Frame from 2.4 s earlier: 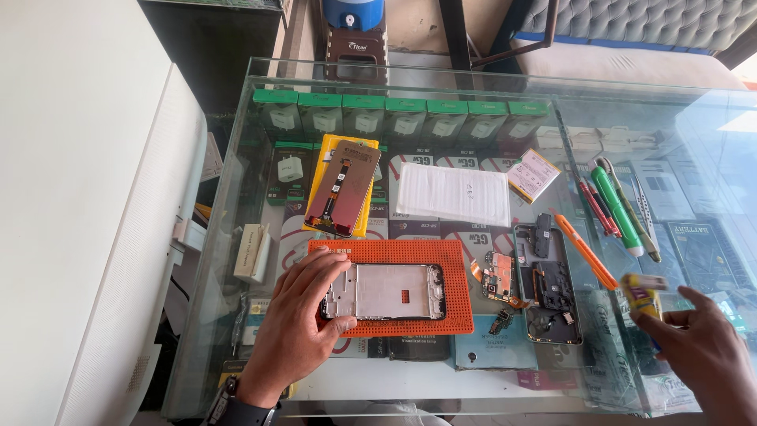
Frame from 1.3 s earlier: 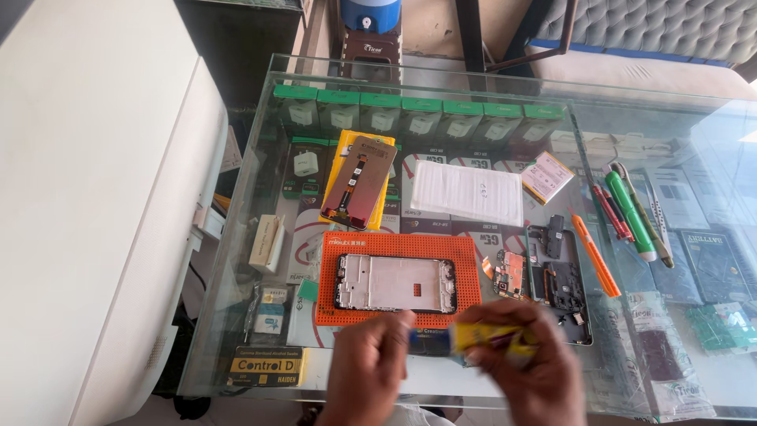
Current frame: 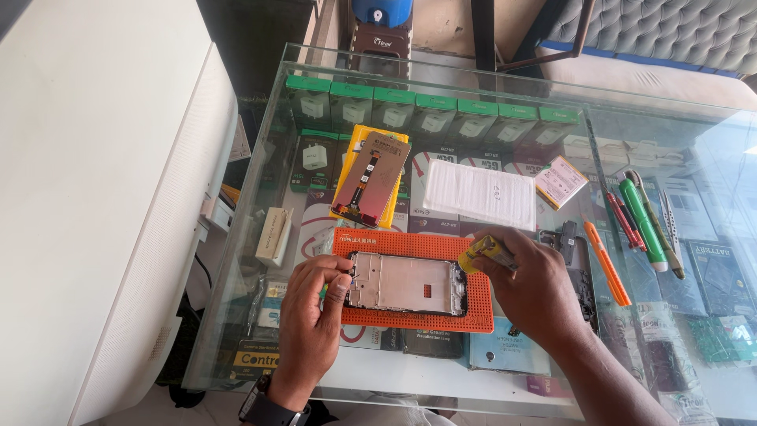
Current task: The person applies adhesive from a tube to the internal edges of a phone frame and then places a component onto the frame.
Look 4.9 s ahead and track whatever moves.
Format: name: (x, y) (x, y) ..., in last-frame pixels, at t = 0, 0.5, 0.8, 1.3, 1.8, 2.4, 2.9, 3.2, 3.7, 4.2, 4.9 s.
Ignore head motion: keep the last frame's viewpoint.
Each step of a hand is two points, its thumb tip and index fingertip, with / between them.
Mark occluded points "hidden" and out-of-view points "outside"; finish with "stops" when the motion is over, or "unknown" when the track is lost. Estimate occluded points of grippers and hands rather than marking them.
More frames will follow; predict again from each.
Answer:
yellow adhesive tube: (484, 253) (482, 252) (480, 251) (481, 253) (481, 253) (494, 246) (527, 308) (525, 320) (516, 319) (514, 317) (497, 328)
blue tube cap: hidden hidden hidden hidden hidden hidden (392, 306) (432, 327) (430, 327) (425, 326) (429, 334)
left hand: (347, 278)/(349, 286) (346, 278)/(349, 287) (347, 277)/(348, 288) (347, 278)/(348, 287) (346, 277)/(348, 288) (347, 278)/(347, 285) (397, 311)/(389, 304) (432, 334)/(419, 325) (431, 336)/(420, 327) (429, 335)/(417, 328) (437, 348)/(427, 336)
right hand: (473, 260)/(478, 239) (472, 260)/(476, 239) (471, 263)/(477, 239) (471, 261)/(476, 238) (472, 260)/(476, 240) (490, 250)/(494, 232) (537, 312)/(531, 286) (516, 327)/(520, 294) (509, 327)/(513, 295) (509, 325)/(512, 294) (492, 340)/(499, 311)

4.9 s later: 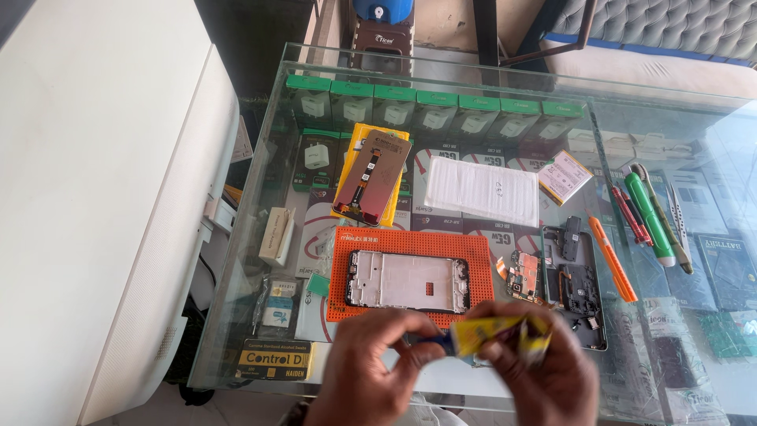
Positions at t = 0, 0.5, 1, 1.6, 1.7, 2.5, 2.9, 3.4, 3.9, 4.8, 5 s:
yellow adhesive tube: (494, 335) (563, 324) (711, 327) stops
blue tube cap: (426, 341) (514, 334) (673, 333) stops
tiny black component: (492, 354) (492, 354) (492, 354) (495, 355) (496, 356) (471, 352) (461, 334) (458, 326) (461, 330) stops
left hand: (438, 349)/(428, 338) (459, 382)/(485, 369) (400, 319)/(400, 292) (414, 320)/(414, 292) (414, 323)/(414, 296) (464, 357)/(458, 356) (451, 334)/(450, 334) (448, 328)/(447, 329) (452, 330)/(451, 334) stops
right hand: (494, 341)/(502, 311) (581, 325)/(567, 301) (695, 309)/(728, 306) (501, 361)/(492, 344) (500, 362)/(494, 347) (481, 364)/(480, 352) (469, 349)/(469, 335) (470, 332)/(464, 319) (479, 329)/(465, 320) (481, 331)/(472, 320) (479, 333)/(471, 323)

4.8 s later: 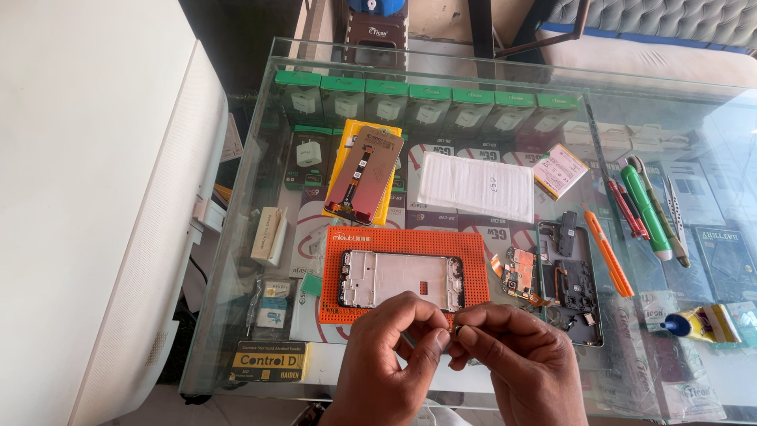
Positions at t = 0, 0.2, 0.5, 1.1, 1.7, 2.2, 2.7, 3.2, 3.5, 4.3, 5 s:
tiny black component: (453, 330) (454, 332) (454, 334) (454, 333) (472, 271) (453, 260) (452, 261) (452, 261) (451, 262) (450, 262) hidden
left hand: (444, 336)/(438, 333) (444, 337)/(439, 335) (447, 341)/(442, 337) (446, 341)/(442, 339) (436, 305)/(440, 283) (438, 310)/(440, 281) (438, 308)/(440, 282) (437, 309)/(440, 279) (438, 309)/(440, 279) (437, 306)/(445, 268) (440, 309)/(444, 266)
right hand: (474, 331)/(464, 319) (472, 333)/(464, 323) (468, 337)/(466, 324) (468, 338)/(463, 323) (476, 272)/(475, 265) (460, 261)/(460, 254) stops

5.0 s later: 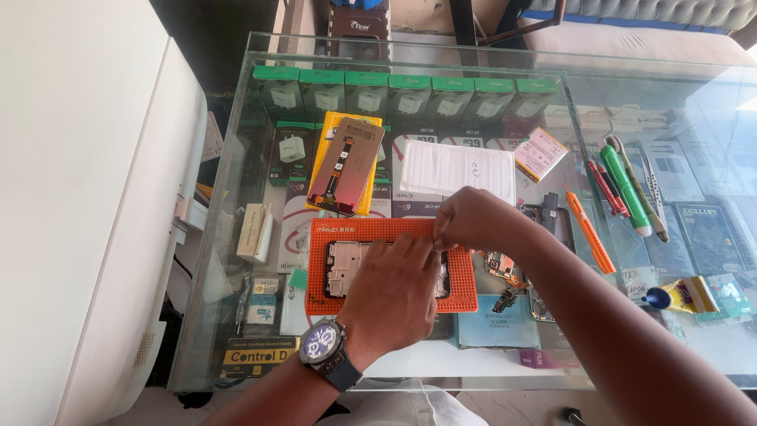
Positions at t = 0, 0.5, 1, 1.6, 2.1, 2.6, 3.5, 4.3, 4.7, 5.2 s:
right hand: (443, 248)/(445, 243) (444, 240)/(446, 242) (471, 233)/(454, 226) (478, 260)/(443, 244) (475, 268)/(443, 252) (472, 270)/(440, 253) (473, 262)/(442, 251) (481, 263)/(438, 249) (470, 272)/(437, 250) (475, 275)/(434, 257)

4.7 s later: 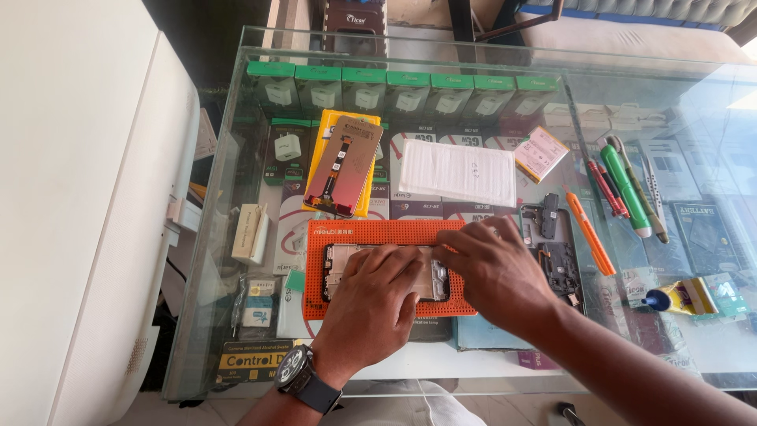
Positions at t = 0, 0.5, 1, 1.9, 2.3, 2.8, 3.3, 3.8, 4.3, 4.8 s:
left hand: (415, 298)/(422, 258) (415, 298)/(421, 262) (417, 296)/(420, 263) (450, 290)/(441, 248) (456, 293)/(444, 247) (427, 251)/(438, 246) stops
right hand: (470, 276)/(437, 253) (475, 278)/(434, 260) (514, 244)/(514, 232) (551, 299)/(548, 288) (553, 301)/(551, 289) (516, 303)/(512, 288) (467, 283)/(445, 257) (466, 278)/(437, 256) (480, 271)/(449, 254) (470, 269)/(434, 253)

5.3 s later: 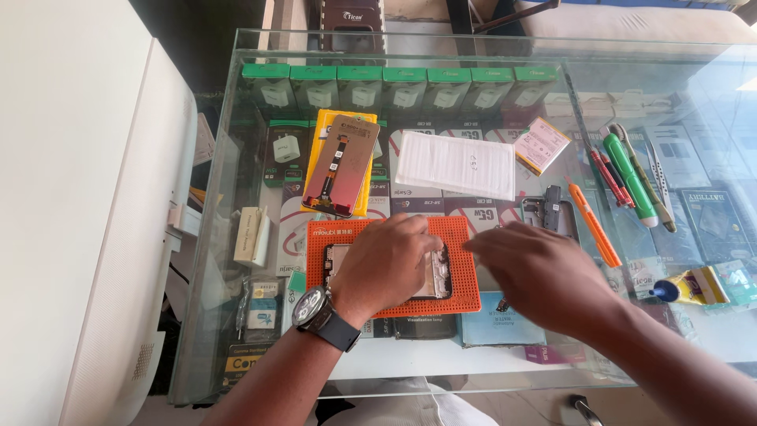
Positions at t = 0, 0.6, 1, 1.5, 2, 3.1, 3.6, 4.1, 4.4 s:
small black circuit board: (512, 298) (512, 298) (512, 298) (508, 300) (527, 309) stops
copper-covered phone motherboard: (514, 248) (514, 248) (514, 248) (514, 248) (514, 248) (506, 247) (539, 237) (556, 233) (608, 240)
left hand: (423, 250)/(437, 246) (396, 243)/(406, 227) (346, 295)/(329, 322) (348, 317)/(346, 324) (360, 324)/(358, 326) (357, 320)/(357, 318) (321, 305)/(324, 302) (307, 308)/(310, 303) (305, 314)/(311, 309)
right hand: (490, 262)/(466, 242) (582, 316)/(583, 302) (551, 318)/(559, 313) (522, 310)/(510, 292) (549, 306)/(534, 295) (507, 278)/(506, 206) (534, 266)/(569, 193) (562, 260)/(592, 192) (635, 265)/(626, 201)

